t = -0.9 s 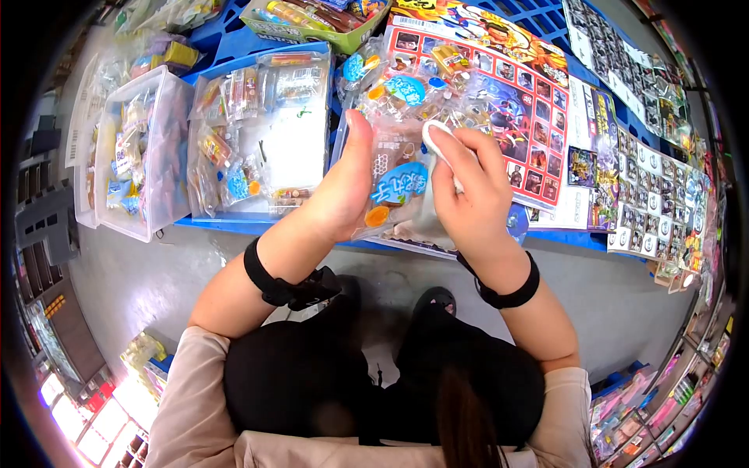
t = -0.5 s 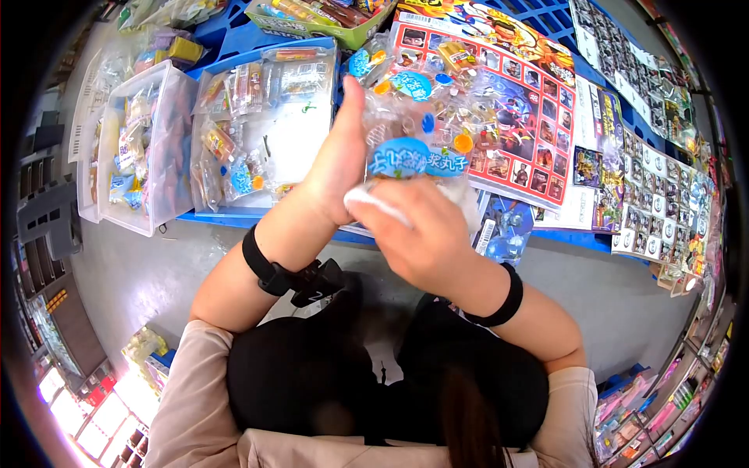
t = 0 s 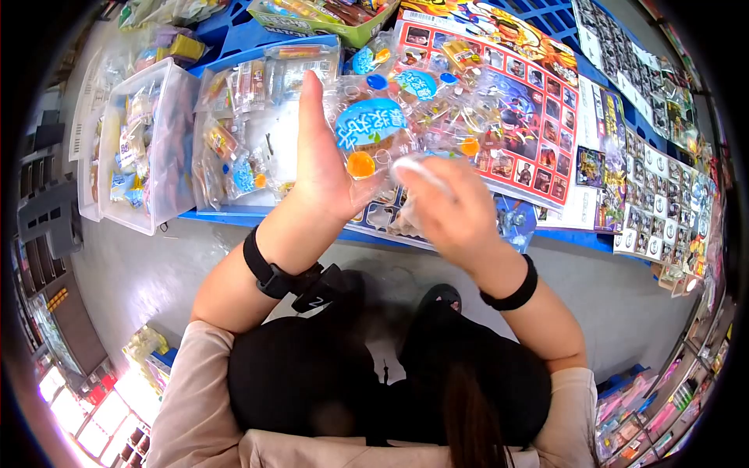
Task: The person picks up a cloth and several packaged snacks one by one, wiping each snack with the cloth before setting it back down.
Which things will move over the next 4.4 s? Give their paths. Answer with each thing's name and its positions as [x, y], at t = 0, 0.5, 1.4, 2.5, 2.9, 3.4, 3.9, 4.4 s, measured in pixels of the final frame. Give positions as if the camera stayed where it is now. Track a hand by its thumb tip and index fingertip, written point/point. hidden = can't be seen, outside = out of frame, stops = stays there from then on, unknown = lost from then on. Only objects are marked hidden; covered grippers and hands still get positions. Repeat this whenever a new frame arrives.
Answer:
white cloth: [415, 185] [404, 213] [441, 184] [418, 173] [392, 185] [388, 187] [405, 186] [424, 150]
clear snack packet with blue label: [370, 126] [367, 122] [398, 116] [397, 182] [399, 163] [398, 149] [394, 151] [398, 188]
left hand: [307, 72]/[388, 78] [302, 68]/[396, 68] [397, 94]/[410, 87] [387, 105]/[435, 119] [383, 107]/[420, 117] [372, 129]/[431, 112] [371, 89]/[423, 99] [390, 106]/[448, 133]
right hand: [414, 194]/[402, 172] [411, 192]/[402, 170] [449, 175]/[459, 154] [421, 180]/[410, 156] [400, 210]/[387, 190] [402, 212]/[390, 191] [410, 204]/[391, 185] [429, 182]/[420, 158]

